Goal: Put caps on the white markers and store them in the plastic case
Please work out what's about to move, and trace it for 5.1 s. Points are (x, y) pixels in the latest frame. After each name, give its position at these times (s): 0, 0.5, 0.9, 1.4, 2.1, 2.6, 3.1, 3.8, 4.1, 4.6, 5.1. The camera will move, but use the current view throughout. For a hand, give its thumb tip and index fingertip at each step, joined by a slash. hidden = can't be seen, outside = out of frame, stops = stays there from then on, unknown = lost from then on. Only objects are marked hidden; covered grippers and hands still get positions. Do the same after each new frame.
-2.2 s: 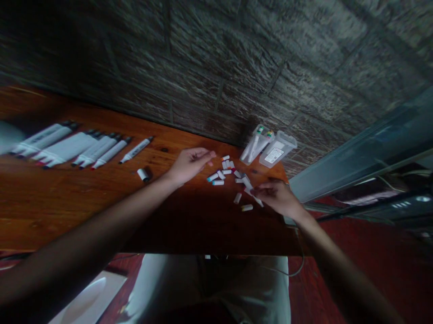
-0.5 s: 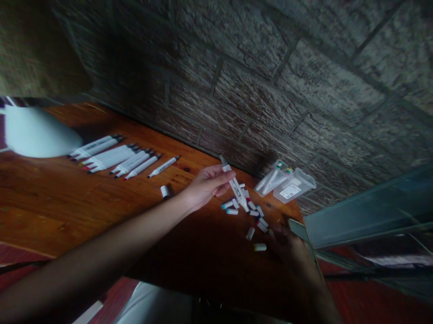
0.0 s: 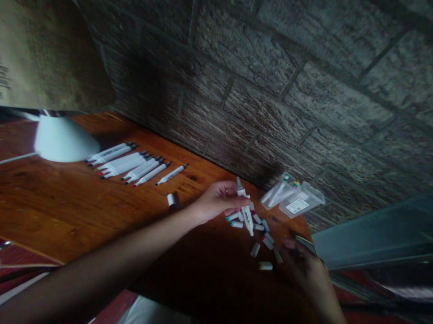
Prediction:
white dual-tip marker with dark nib: (245, 207) (252, 220) (300, 204) (291, 204) (281, 227) (296, 224) (302, 220) (304, 217) (301, 218) (300, 225) (279, 226)
white cap with teal end: (231, 217) (231, 217) (231, 217) (235, 210) (241, 208) (242, 200) (242, 203) (243, 203) (242, 206) (246, 209) (245, 210)
left hand: (253, 203)/(244, 202) (256, 215)/(246, 216) (241, 210)/(241, 208) (237, 216)/(236, 215) (239, 215)/(246, 208) (240, 208)/(247, 202) (243, 211)/(245, 204) (243, 212)/(245, 205) (243, 214)/(246, 206) (247, 218)/(251, 212) (245, 218)/(250, 211)
right hand: (278, 248)/(279, 243) (251, 222)/(264, 225) (294, 207)/(284, 201) (289, 204)/(280, 208) (260, 219)/(262, 214) (280, 209)/(279, 206) (287, 205)/(283, 207) (294, 204)/(286, 209) (291, 204)/(285, 216) (278, 211)/(276, 212) (261, 218)/(261, 212)

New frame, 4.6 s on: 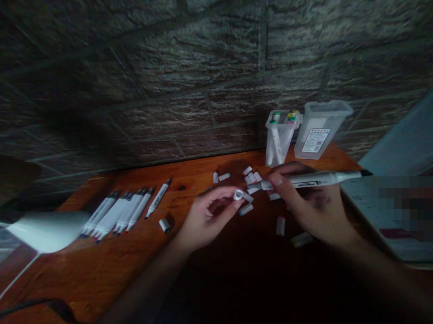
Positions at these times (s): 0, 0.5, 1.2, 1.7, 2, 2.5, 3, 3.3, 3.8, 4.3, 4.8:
white dual-tip marker with dark nib: (311, 180) (283, 196) (329, 160) (323, 157) (306, 167) (291, 187) (307, 175) (311, 179) (283, 203) (306, 172) (298, 167)
white cap with teal end: (238, 194) (237, 196) (236, 194) (235, 197) (236, 193) (236, 196) (239, 200) (238, 198) (237, 198) (236, 200) (226, 200)
right hand: (267, 178)/(268, 181) (253, 200)/(250, 192) (298, 151)/(292, 164) (305, 144)/(304, 168) (277, 163)/(276, 166) (258, 189)/(256, 186) (272, 177)/(267, 173) (270, 180)/(267, 177) (259, 193)/(254, 187) (275, 175)/(280, 193) (271, 174)/(280, 189)

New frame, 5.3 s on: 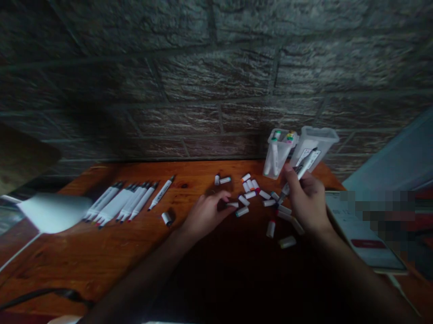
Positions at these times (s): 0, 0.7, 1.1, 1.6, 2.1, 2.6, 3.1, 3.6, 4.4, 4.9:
white dual-tip marker with dark nib: (300, 173) (306, 170) (305, 170) (292, 177) (277, 183) (278, 183) (280, 182) (280, 182) (297, 183) (294, 207)
white cap with gray-blue end: (242, 212) (242, 212) (242, 212) (242, 212) (242, 212) (242, 212) (242, 212) (245, 213) (243, 204) (242, 202)
left hand: (234, 208)/(232, 199) (237, 203)/(234, 199) (235, 203)/(233, 195) (236, 205)/(240, 200) (233, 201)/(239, 199) (234, 200)/(238, 201) (239, 207)/(241, 203) (243, 217)/(250, 212) (246, 209)/(249, 203) (245, 210)/(247, 201)
right hand: (286, 166)/(283, 183) (301, 159)/(292, 172) (298, 162)/(290, 170) (284, 166)/(279, 177) (264, 179)/(266, 190) (263, 181)/(264, 189) (267, 179)/(264, 182) (266, 180)/(264, 182) (279, 179)/(273, 184) (259, 200)/(261, 200)

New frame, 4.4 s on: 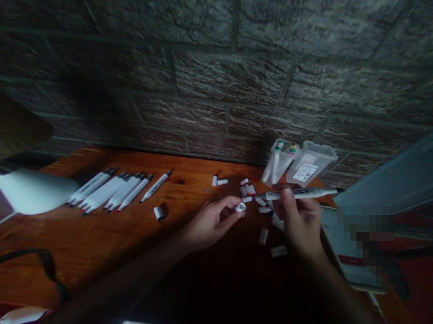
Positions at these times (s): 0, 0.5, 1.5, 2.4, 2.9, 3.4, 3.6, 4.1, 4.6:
white dual-tip marker with dark nib: (296, 193) (293, 217) (293, 212) (295, 198) (294, 197) (293, 197) (294, 196) (302, 185) (296, 184)
white cap with gray-blue end: (240, 208) (239, 206) (239, 204) (242, 212) (240, 211) (239, 210) (239, 206) (233, 210) (241, 220)
left hand: (242, 214)/(245, 208) (241, 214)/(244, 205) (242, 212)/(245, 204) (244, 224)/(247, 215) (241, 219)/(248, 213) (242, 219)/(251, 213) (241, 214)/(248, 207) (236, 215)/(238, 210) (239, 222)/(242, 218)
right hand: (280, 188)/(273, 192) (258, 206)/(260, 207) (263, 202)/(262, 202) (272, 188)/(273, 182) (273, 189)/(274, 183) (272, 189)/(273, 183) (274, 187)/(276, 181) (285, 180)/(282, 183) (283, 180)/(282, 194)

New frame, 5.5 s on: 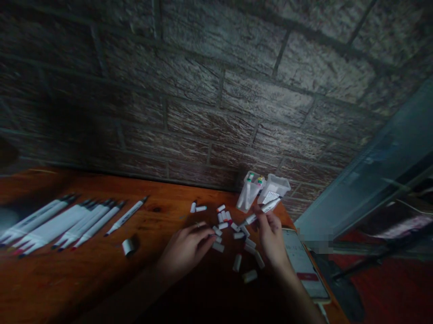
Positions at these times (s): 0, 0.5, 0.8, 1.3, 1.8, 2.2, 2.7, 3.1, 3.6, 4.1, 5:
white dual-tip marker with dark nib: (262, 211) (265, 166) (262, 168) (262, 168) (304, 156) (228, 210) (229, 222) (226, 224) (238, 214) (268, 200) (244, 211)
white dual-tip marker: hidden (262, 176) (259, 177) (261, 177) (261, 170) (210, 226) (221, 226) (219, 235) (218, 229) (209, 227) (206, 229)
white cap with tan end: hidden hidden hidden hidden (277, 162) hidden hidden hidden (227, 226) (252, 205) (228, 238)
white marker cap: hidden hidden hidden hidden (244, 178) (204, 236) (205, 236) (205, 236) (206, 236) (199, 241) (196, 246)
left hand: (214, 237)/(217, 238) (214, 236)/(217, 239) (214, 236)/(217, 239) (213, 234)/(217, 237) (212, 229)/(213, 209) (208, 222)/(215, 227) (224, 241)/(222, 250) (221, 242)/(216, 256) (216, 237)/(215, 243) (211, 222)/(214, 238) (210, 225)/(216, 234)
right hand: (255, 208)/(254, 220) (263, 175)/(267, 179) (262, 176)/(266, 180) (261, 179)/(265, 179) (280, 160)/(282, 155) (211, 215)/(212, 217) (215, 228)/(223, 247) (214, 227)/(221, 250) (223, 215)/(231, 234) (258, 195)/(264, 213) (233, 213)/(228, 216)

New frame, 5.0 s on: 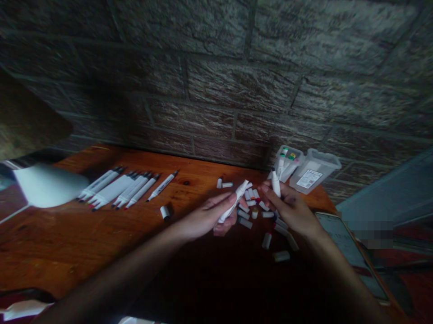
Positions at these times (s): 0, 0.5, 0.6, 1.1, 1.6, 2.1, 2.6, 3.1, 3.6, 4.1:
white dual-tip marker with dark nib: (276, 187) (272, 190) (274, 202) (283, 201) (324, 188) (312, 187) (279, 194) (270, 202) (264, 200) (240, 209)
white dual-tip marker: (233, 202) (253, 200) (259, 206) (262, 203) (300, 187) (291, 188) (271, 221) (263, 227) (256, 223) (254, 225)
white marker cap: (223, 218) (244, 209) (243, 211) (241, 216) (232, 205) (225, 206) (225, 206) (225, 207) (224, 207) hidden
left hand: (237, 199)/(244, 209) (249, 212)/(248, 228) (250, 215)/(250, 233) (252, 221)/(255, 226) (240, 203)/(235, 215) (229, 208)/(225, 205) (231, 208)/(226, 205) (233, 207)/(230, 203) (239, 206)/(239, 206) (239, 196)/(240, 199)
right hand: (264, 189)/(257, 192) (253, 190)/(258, 206) (251, 193)/(257, 208) (257, 186)/(258, 204) (304, 166)/(295, 184) (293, 169)/(288, 185) (261, 197)/(271, 212) (255, 210)/(261, 214) (259, 205)/(255, 210) (251, 209)/(243, 206)

